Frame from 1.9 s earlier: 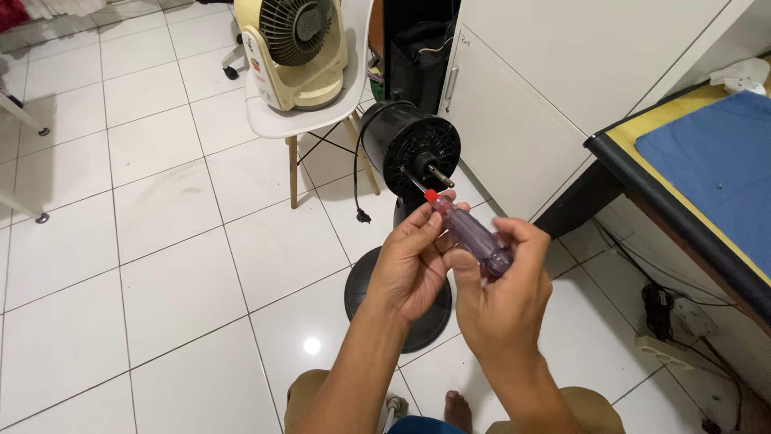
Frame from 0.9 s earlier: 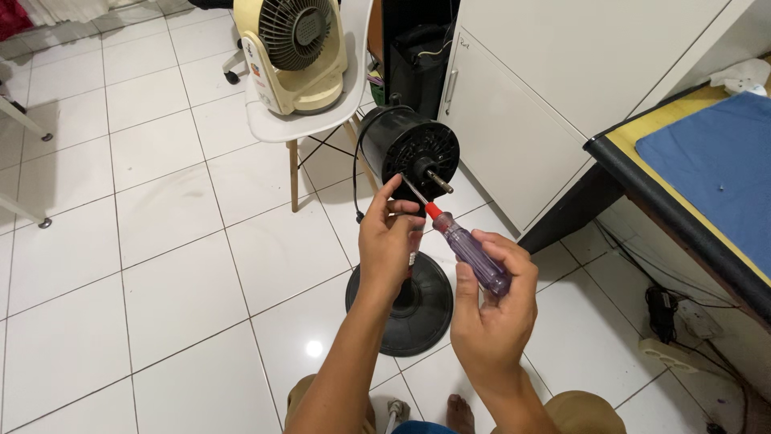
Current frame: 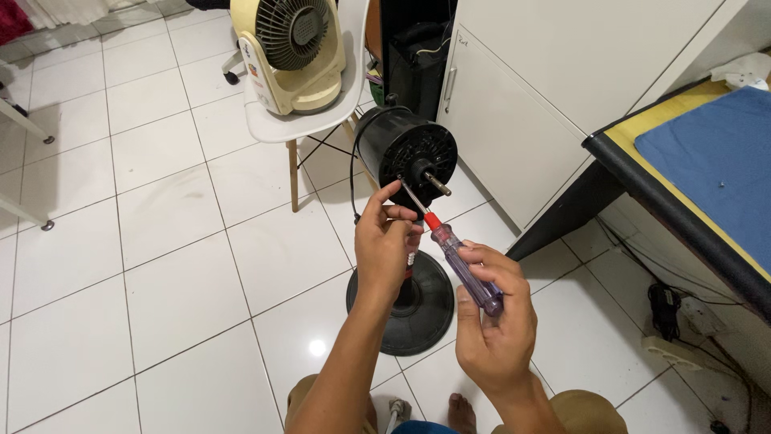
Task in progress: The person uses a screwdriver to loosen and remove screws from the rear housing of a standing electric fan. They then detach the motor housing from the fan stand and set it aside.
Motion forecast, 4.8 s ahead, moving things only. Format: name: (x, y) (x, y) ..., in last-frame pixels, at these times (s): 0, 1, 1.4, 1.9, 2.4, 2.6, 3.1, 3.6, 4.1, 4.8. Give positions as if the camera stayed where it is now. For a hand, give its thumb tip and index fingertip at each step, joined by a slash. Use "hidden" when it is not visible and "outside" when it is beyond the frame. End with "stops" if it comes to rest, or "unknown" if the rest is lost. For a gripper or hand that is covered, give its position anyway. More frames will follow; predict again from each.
screwdriver with clear purple handle and red collar: (449, 242) (453, 240) (455, 237) (456, 224) (450, 234) (450, 236) (454, 237) (454, 237) (455, 237) (464, 232)
right hand: (460, 290)/(474, 268) (464, 283)/(476, 261) (465, 273)/(483, 252) (470, 262)/(482, 240) (466, 280)/(468, 264) (466, 284)/(468, 269) (469, 279)/(475, 266) (471, 282)/(476, 269) (471, 278)/(483, 261) (486, 266)/(504, 250)

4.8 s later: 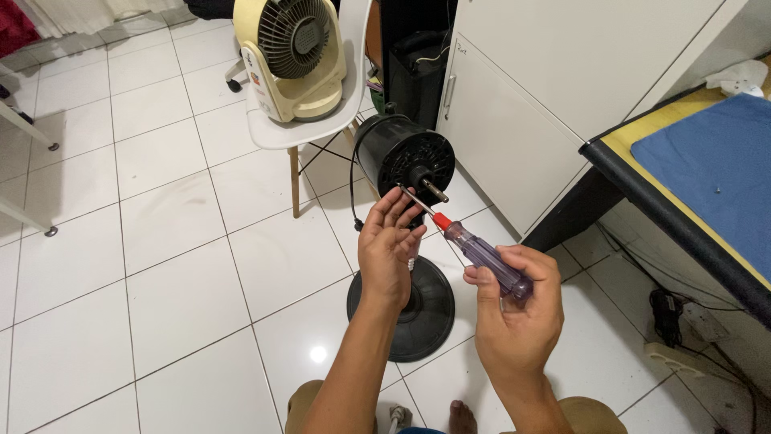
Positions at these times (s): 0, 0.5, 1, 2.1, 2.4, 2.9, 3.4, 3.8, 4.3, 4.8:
screwdriver with clear purple handle and red collar: (463, 239) (463, 239) (463, 238) (462, 242) (464, 250) (516, 281) outside outside outside outside
small metal screw: (399, 184) (398, 185) (398, 186) (397, 188) (399, 194) (439, 204) (648, 247) (726, 259) (712, 207) (710, 199)
left hand: (404, 232)/(399, 190) (403, 232)/(397, 190) (406, 232)/(395, 188) (404, 235)/(391, 189) (404, 235)/(390, 187) (428, 227)/(427, 194) (606, 252)/(623, 233) (680, 256)/(683, 247) (688, 210)/(690, 204) (676, 199)/(679, 183)
right hand: (484, 272)/(502, 256) (486, 272)/(509, 256) (486, 270)/(508, 255) (483, 282)/(499, 268) (486, 293)/(502, 277) (541, 334)/(578, 323) outside outside outside outside

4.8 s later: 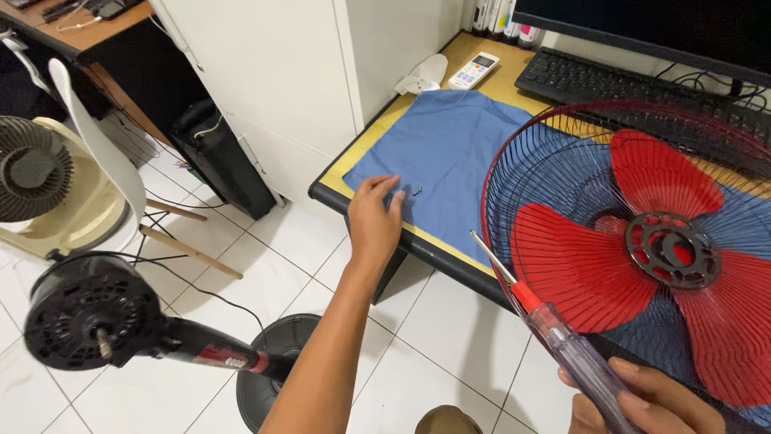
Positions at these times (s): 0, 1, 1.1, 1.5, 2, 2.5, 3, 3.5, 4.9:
screwdriver with clear purple handle and red collar: (557, 334) (206, 336) (195, 334) (198, 322) (199, 317) (191, 321) (176, 326) stops
left hand: (401, 191)/(398, 176) (135, 355)/(80, 349) (149, 346)/(70, 339) (170, 313)/(87, 295) (159, 310)/(93, 292) (168, 309)/(95, 287) (165, 307)/(96, 285) (162, 307)/(99, 283) (162, 310)/(89, 287)
right hand: (615, 387)/(644, 390) (229, 354)/(244, 330) (218, 358)/(235, 329) (218, 344)/(235, 319) (217, 337)/(235, 313) (204, 335)/(229, 334) (199, 348)/(195, 334) (193, 346)/(203, 328) (186, 339)/(210, 315)

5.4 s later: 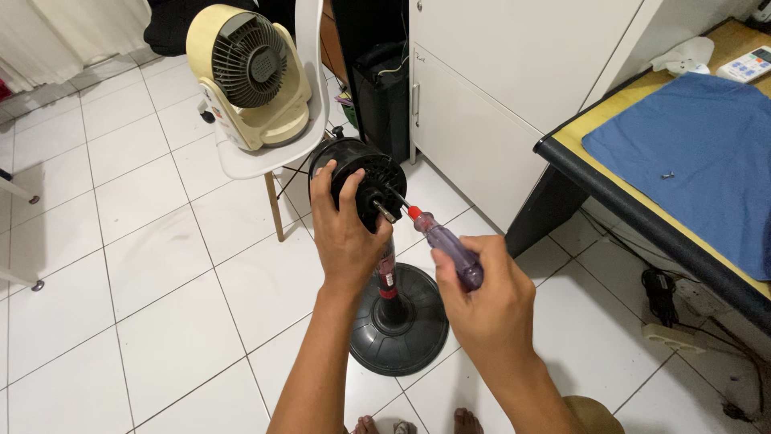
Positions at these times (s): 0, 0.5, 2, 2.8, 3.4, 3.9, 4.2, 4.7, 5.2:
right hand: (436, 254)/(460, 248) (436, 259)/(483, 216) (442, 250)/(464, 234) (455, 245)/(481, 231) (458, 259)/(468, 230) (462, 244)/(475, 224) (455, 258)/(480, 218) (456, 232)/(482, 215) (444, 260)/(462, 229)

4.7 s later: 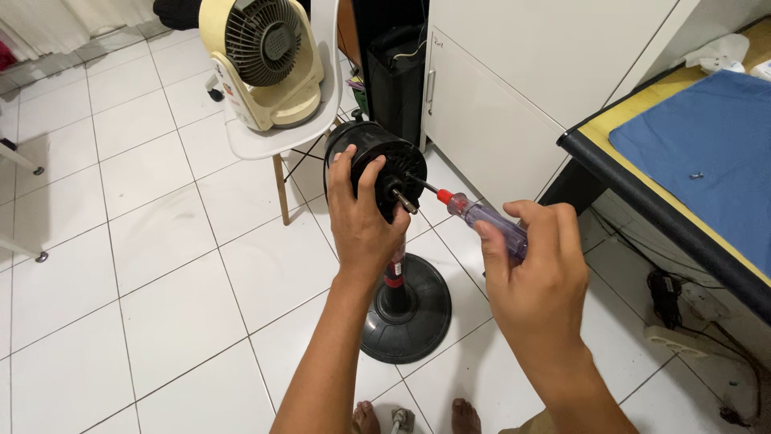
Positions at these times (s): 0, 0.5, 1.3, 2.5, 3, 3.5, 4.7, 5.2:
screwdriver with clear purple handle and red collar: (469, 212) (461, 223) (470, 212) (466, 210) (462, 225) (465, 225) (463, 219) (456, 222)
left hand: (398, 205)/(380, 159) (398, 206)/(381, 159) (398, 206)/(382, 158) (398, 206)/(382, 159) (397, 204)/(382, 158) (397, 204)/(380, 158) (397, 207)/(375, 151) (428, 217)/(451, 215)
right hand: (481, 225)/(509, 209) (467, 253)/(489, 222) (483, 236)/(512, 207) (491, 249)/(522, 217) (474, 260)/(489, 257) (483, 261)/(503, 223) (487, 252)/(493, 219) (495, 275)/(466, 248)

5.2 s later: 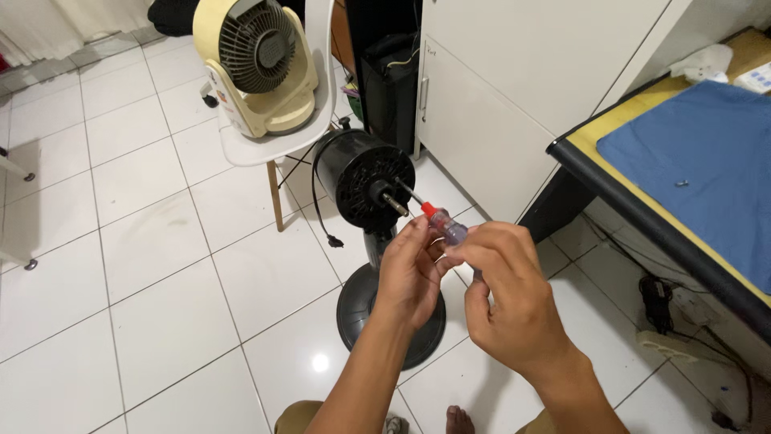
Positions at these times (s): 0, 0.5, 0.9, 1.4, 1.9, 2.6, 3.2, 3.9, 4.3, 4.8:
screwdriver with clear purple handle and red collar: (446, 225) (459, 232) (457, 224) (455, 219) (452, 220) (451, 233) (455, 236) (460, 240) (508, 254) (725, 310)
small metal screw: (396, 180) (397, 183) (395, 180) (394, 181) (391, 181) (396, 186) (396, 189) (398, 190) (437, 185) (613, 205)
left hand: (420, 221)/(442, 219) (435, 219)/(448, 203) (434, 217)/(436, 190) (440, 219)/(391, 190) (440, 234)/(388, 189) (434, 239)/(396, 191) (434, 245)/(395, 193) (433, 246)/(397, 195) (460, 247)/(428, 186) (574, 210)/(578, 201)
right hand: (483, 276)/(453, 250) (488, 249)/(520, 232) (478, 248)/(498, 243) (485, 254)/(487, 226) (475, 251)/(491, 228) (464, 263)/(475, 245) (472, 267)/(483, 253) (480, 274)/(492, 261) (529, 288)/(547, 281) (743, 355)/outside

